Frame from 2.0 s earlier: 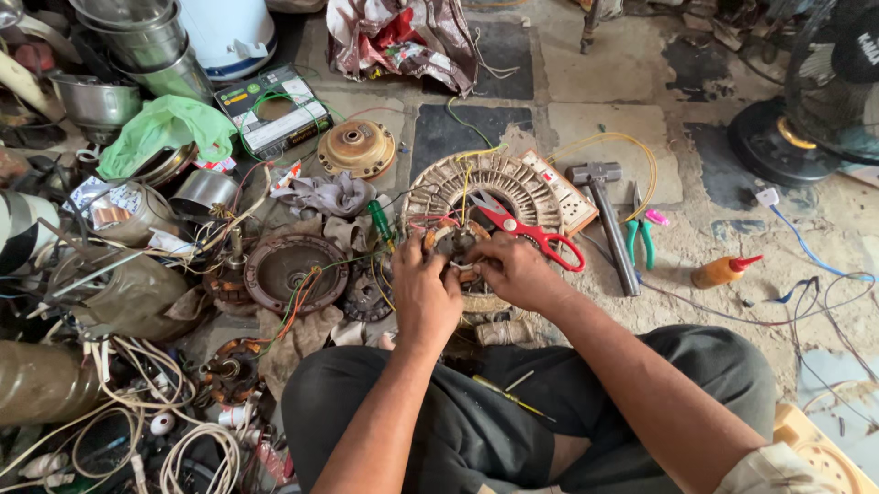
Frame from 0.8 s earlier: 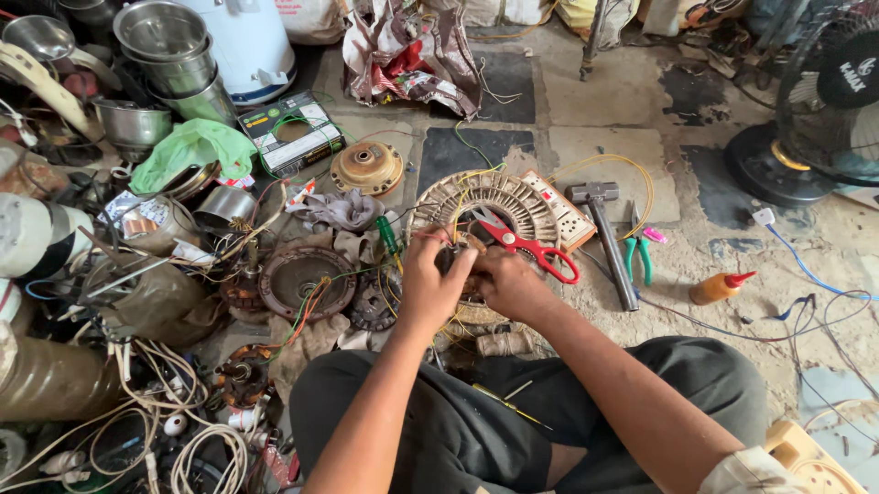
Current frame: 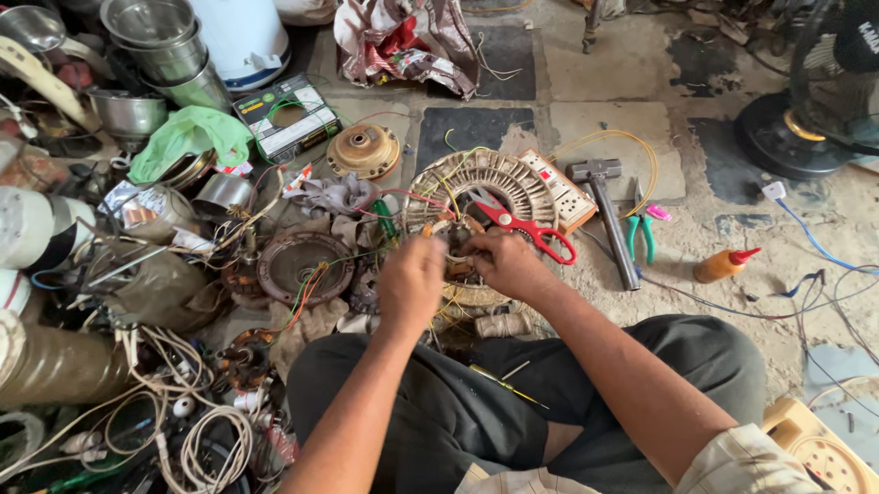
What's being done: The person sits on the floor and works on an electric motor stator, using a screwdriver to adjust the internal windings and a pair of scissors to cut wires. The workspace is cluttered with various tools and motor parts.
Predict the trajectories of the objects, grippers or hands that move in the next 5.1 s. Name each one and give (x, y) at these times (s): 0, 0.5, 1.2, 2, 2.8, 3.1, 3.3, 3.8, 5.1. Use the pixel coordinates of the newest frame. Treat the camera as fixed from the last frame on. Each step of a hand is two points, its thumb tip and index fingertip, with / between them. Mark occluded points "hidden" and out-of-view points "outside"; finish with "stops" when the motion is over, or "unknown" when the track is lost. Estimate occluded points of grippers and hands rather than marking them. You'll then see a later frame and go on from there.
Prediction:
left hand: (433, 234)/(435, 239) (456, 266)/(454, 259) (452, 265)/(445, 257) (445, 266)/(446, 253) (424, 269)/(430, 249) (433, 273)/(434, 256) (444, 277)/(438, 260) (445, 279)/(437, 273) (438, 273)/(436, 260)
right hand: (477, 261)/(466, 251) (549, 306)/(548, 277) (470, 321)/(470, 262) (466, 277)/(463, 255) (460, 271)/(460, 262) (461, 273)/(460, 263) (461, 274)/(460, 252) (458, 279)/(460, 250) (462, 281)/(462, 267)

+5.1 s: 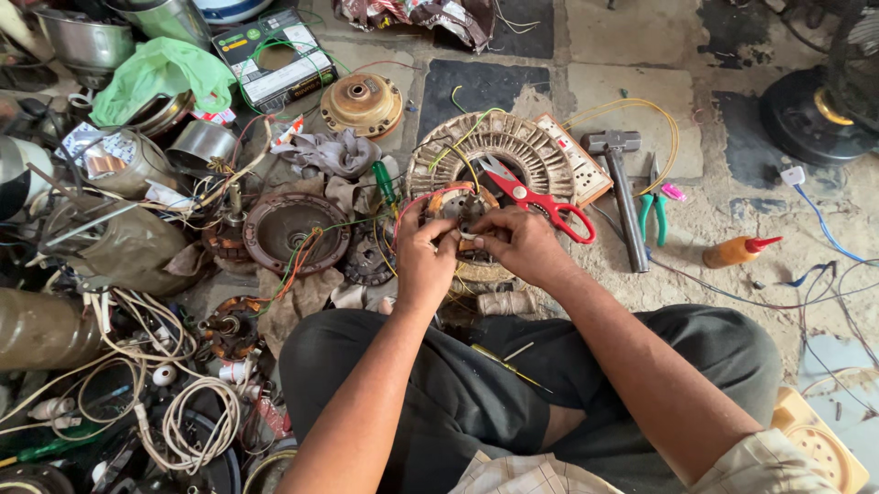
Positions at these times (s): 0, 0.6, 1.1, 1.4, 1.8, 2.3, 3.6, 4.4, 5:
copper-wound motor stator with lead wires: (461, 215) (462, 214) (461, 213) (466, 213) (471, 213) stops
spool of white thread: (505, 303) (505, 303) (505, 303) (505, 303) (505, 303) (505, 303) (510, 306) (595, 278) (542, 310)
left hand: (453, 235)/(451, 222) (454, 235)/(451, 217) (460, 243)/(460, 230) (449, 242)/(461, 221) (432, 232)/(438, 209) (469, 204)/(453, 203) (465, 183)/(465, 180) (475, 203)/(469, 193) (505, 295)/(500, 271)
right hand: (479, 245)/(479, 231) (487, 241)/(477, 222) (487, 242)/(475, 222) (506, 234)/(503, 197) (594, 271)/(594, 257) (553, 314)/(553, 306) (525, 325)/(521, 291) (597, 305)/(587, 282) (552, 341)/(549, 303)

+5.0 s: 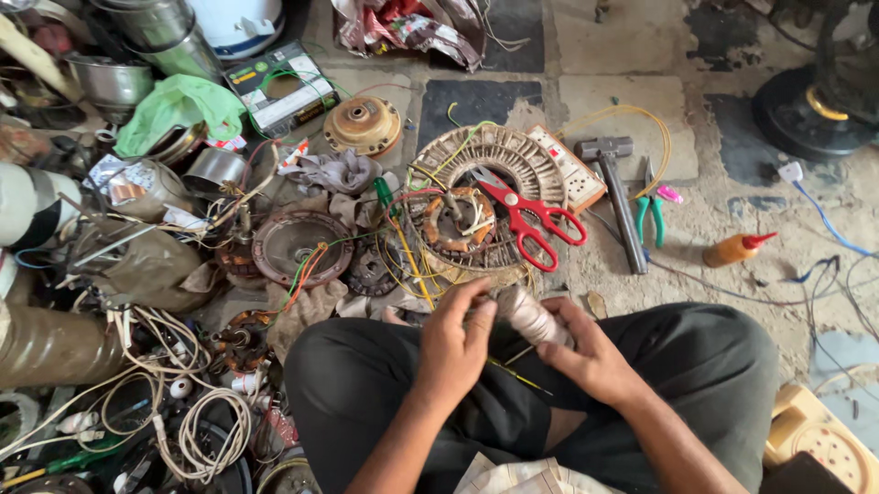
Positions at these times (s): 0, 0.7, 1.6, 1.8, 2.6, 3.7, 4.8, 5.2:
red-handled scissors: (526, 213) (526, 213) (532, 213) (536, 221) (556, 237) (542, 219) stops
left hand: (490, 305)/(486, 282) (424, 173)/(438, 186) (418, 200)/(420, 182) (412, 195)/(413, 183) (416, 209)/(417, 197) (485, 237)/(478, 244) (484, 237)/(481, 233) (428, 220)/(431, 220)
right hand: (542, 349)/(539, 312) (543, 310)/(533, 282) (554, 258)/(560, 222) (557, 259)/(570, 235) (563, 264)/(576, 254) (510, 217)/(490, 203) (503, 222)/(485, 211) (497, 231)/(485, 222)

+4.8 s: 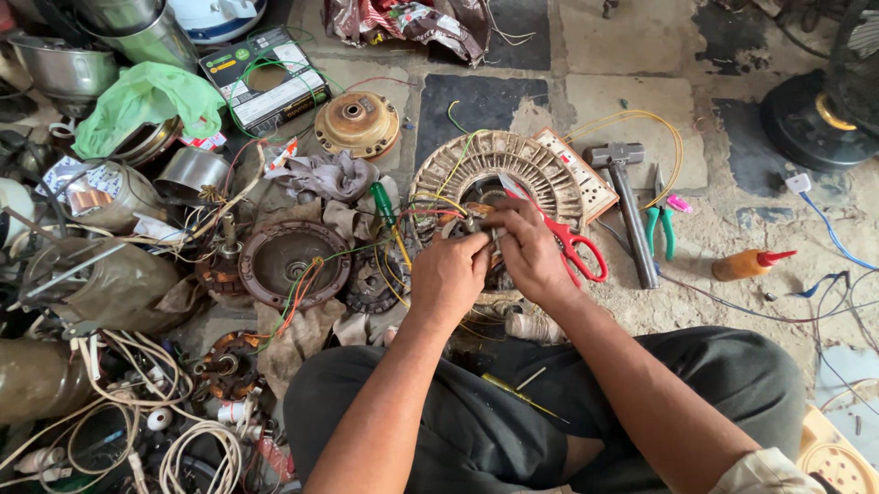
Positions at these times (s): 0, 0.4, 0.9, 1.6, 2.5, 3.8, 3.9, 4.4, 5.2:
left hand: (489, 248)/(485, 242) (429, 231)/(433, 230) (458, 241)/(457, 230) (481, 225)/(465, 225) (471, 225)/(460, 222) (473, 263)/(463, 256) (474, 262)/(464, 256) (462, 261)/(453, 252) (463, 254)/(456, 250)
right hand: (509, 231)/(491, 219) (502, 240)/(490, 230) (502, 244)/(489, 230) (503, 244)/(488, 228) (513, 247)/(489, 230) (503, 253)/(486, 227) (503, 252)/(483, 237) stops

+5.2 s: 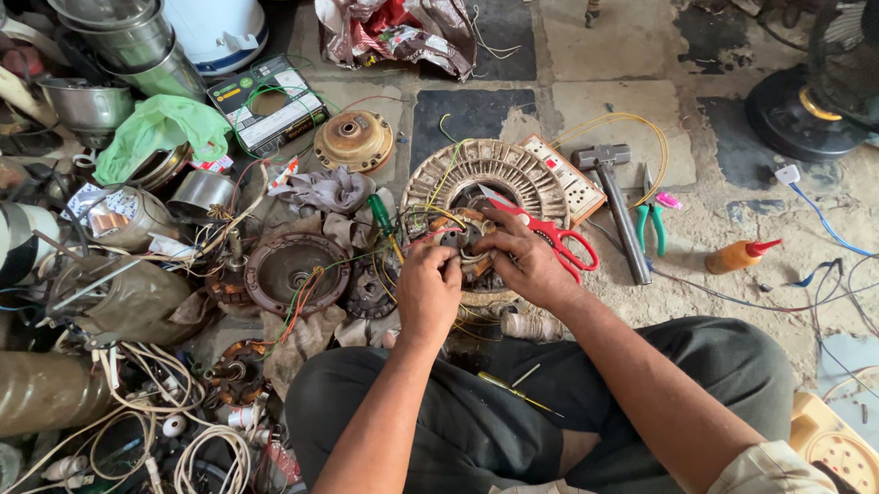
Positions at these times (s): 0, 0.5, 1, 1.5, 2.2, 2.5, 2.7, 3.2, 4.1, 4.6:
left hand: (457, 259)/(451, 255) (456, 262)/(452, 258) (465, 270)/(449, 258) (464, 262)/(456, 260) (465, 258)/(457, 253) (460, 253)/(456, 249) (458, 253)/(453, 252) (446, 244)/(445, 240) (441, 215)/(448, 221) (438, 216)/(443, 221)

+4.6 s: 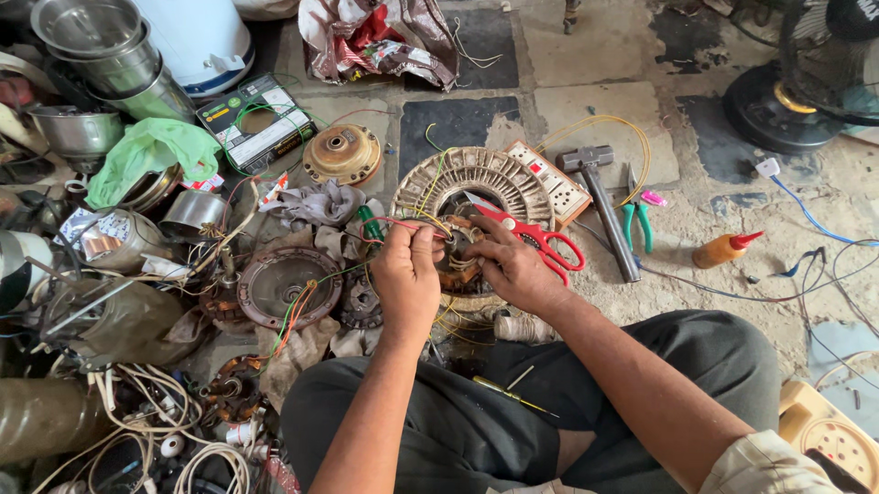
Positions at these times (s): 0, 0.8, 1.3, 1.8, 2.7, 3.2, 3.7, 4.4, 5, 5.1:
left hand: (426, 226)/(431, 232) (434, 227)/(427, 224) (438, 230)/(435, 240) (430, 227)/(424, 233) (451, 227)/(445, 232) (433, 227)/(411, 222) (454, 230)/(448, 231) (445, 225)/(436, 225) (456, 278)/(459, 269) (457, 278)/(459, 267)

